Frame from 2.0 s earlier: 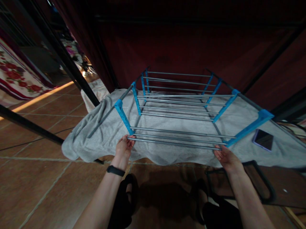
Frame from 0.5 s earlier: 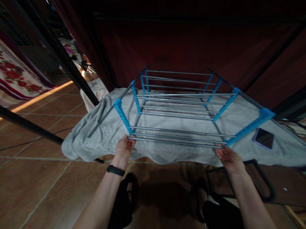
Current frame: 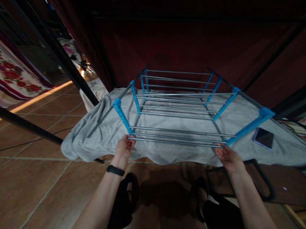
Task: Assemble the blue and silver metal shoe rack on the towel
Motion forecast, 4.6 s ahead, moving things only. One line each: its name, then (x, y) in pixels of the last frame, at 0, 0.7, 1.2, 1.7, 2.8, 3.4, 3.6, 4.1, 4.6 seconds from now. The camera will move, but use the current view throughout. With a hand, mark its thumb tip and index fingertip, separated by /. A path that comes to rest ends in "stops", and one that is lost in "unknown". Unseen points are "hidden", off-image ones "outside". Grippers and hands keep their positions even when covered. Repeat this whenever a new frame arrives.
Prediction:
silver metal rod: (175, 142) (174, 142) (174, 142) (174, 142) (159, 142) (149, 138) (149, 136) (147, 133) (147, 133)
left hand: (126, 136)/(129, 137) (135, 137)/(136, 136) (139, 138)/(139, 136) (144, 139)/(143, 137) (156, 141)/(156, 138) (158, 140)/(157, 138) (158, 140)/(157, 137) (159, 139)/(157, 135) (162, 141)/(159, 137)
right hand: (222, 147)/(223, 145) (216, 147)/(216, 144) (213, 146)/(213, 144) (208, 147)/(208, 145) (194, 151)/(195, 150) (188, 154)/(185, 155) (185, 156)/(183, 157) (183, 156)/(182, 154) (180, 158)/(178, 154)

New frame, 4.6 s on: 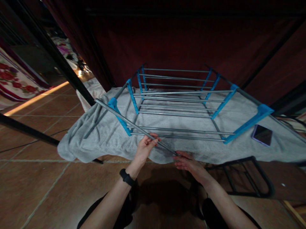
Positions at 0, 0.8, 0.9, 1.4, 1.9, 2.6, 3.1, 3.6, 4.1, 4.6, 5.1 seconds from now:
silver metal rod: (144, 132) (151, 126) (155, 125) (182, 124) (196, 141) (177, 149) (174, 150) (180, 146) (182, 143) (184, 141) (183, 140)
left hand: (159, 140)/(157, 136) (170, 150)/(170, 146) (170, 151)/(172, 148) (169, 153)/(172, 149) (167, 152)/(168, 154) (165, 153)/(169, 150) (165, 153)/(168, 150) (161, 150)/(164, 147) (156, 147)/(158, 145) (147, 142)/(149, 140) (139, 140)/(141, 138)
right hand: (178, 157)/(176, 153) (173, 161)/(170, 156) (173, 161)/(169, 156) (175, 159)/(171, 157) (177, 158)/(173, 155) (180, 156)/(176, 154) (185, 149)/(179, 148) (196, 143)/(191, 143) (206, 141)/(204, 140) (214, 141)/(213, 140) (218, 142)/(217, 140)

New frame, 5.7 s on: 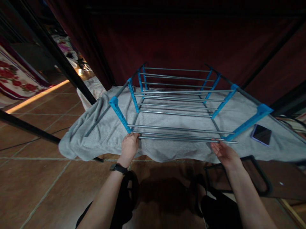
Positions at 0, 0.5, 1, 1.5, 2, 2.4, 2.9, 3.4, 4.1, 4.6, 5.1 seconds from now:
left hand: (136, 139)/(139, 138) (136, 139)/(139, 139) (138, 141)/(142, 139) (138, 141)/(142, 140) (139, 141)/(143, 140) (139, 141)/(142, 140) (140, 140)/(143, 139) (141, 141)/(143, 139) (140, 141)/(143, 140) (142, 141)/(145, 141) (140, 140)/(143, 139)

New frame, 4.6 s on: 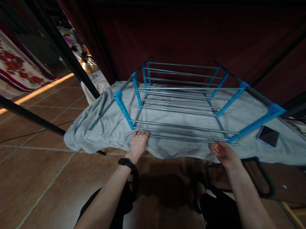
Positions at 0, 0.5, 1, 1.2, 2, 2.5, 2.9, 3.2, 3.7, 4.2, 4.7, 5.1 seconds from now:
silver metal rod: (184, 140) (180, 139) (179, 139) (178, 138) (173, 138) stops
left hand: (145, 136)/(148, 136) (142, 136)/(146, 135) (141, 135)/(145, 135) (141, 136)/(145, 135) (145, 137)/(149, 136) (144, 137)/(148, 136) (148, 136)/(149, 135) (148, 135)/(150, 135) (151, 137)/(152, 136) stops
right hand: (217, 143)/(218, 142) (221, 145)/(220, 142) (222, 145)/(222, 143) (222, 145)/(222, 143) (221, 144)/(221, 143) (223, 144)/(223, 143) (225, 144)/(226, 144) (224, 143)/(224, 142) (222, 142)/(222, 141) (221, 142)/(221, 140) (223, 142)/(224, 141) (219, 142)/(220, 140)

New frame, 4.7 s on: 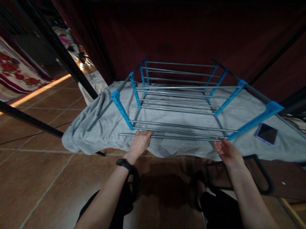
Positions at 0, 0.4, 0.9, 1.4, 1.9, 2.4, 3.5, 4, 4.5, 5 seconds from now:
silver metal rod: (172, 138) (171, 138) (172, 138) (172, 138) (173, 138) (174, 138) (176, 138) (178, 138) (184, 138) (181, 136)
left hand: (151, 138)/(152, 137) (151, 137)/(153, 137) (151, 138)/(153, 138) (151, 138)/(152, 138) (150, 138)/(151, 138) (145, 137)/(148, 136) (139, 136)/(141, 133) (138, 136)/(140, 134) (137, 135)/(139, 134) (136, 132)/(137, 128)
right hand: (222, 141)/(223, 140) (218, 140)/(219, 138) (218, 140)/(219, 138) (219, 141)/(220, 139) (219, 141)/(220, 139) (220, 142)/(221, 139) (222, 142)/(222, 139) (224, 142)/(225, 140) (230, 143)/(230, 141) (230, 143)/(230, 141)

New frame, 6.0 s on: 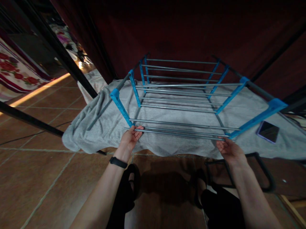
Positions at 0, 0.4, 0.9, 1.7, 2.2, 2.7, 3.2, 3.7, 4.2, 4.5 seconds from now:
silver metal rod: (175, 135) (174, 134) (172, 134) (168, 132) (162, 131) (157, 130) (152, 128) (150, 129) (147, 126) (148, 116)
left hand: (135, 128)/(138, 127) (142, 129)/(143, 129) (140, 127)/(139, 129) (148, 129)/(147, 127) (148, 127)/(147, 126) (150, 128)/(149, 126) (150, 128)/(149, 125) (155, 131)/(153, 127) (163, 138)/(162, 134) (169, 141)/(170, 138)
right hand: (224, 140)/(224, 138) (221, 140)/(221, 138) (224, 141)/(224, 138) (219, 142)/(220, 139) (214, 142)/(212, 140) (204, 144)/(205, 146) (199, 153)/(201, 153) (194, 160)/(191, 158) (188, 160)/(187, 159) (181, 161)/(181, 164)

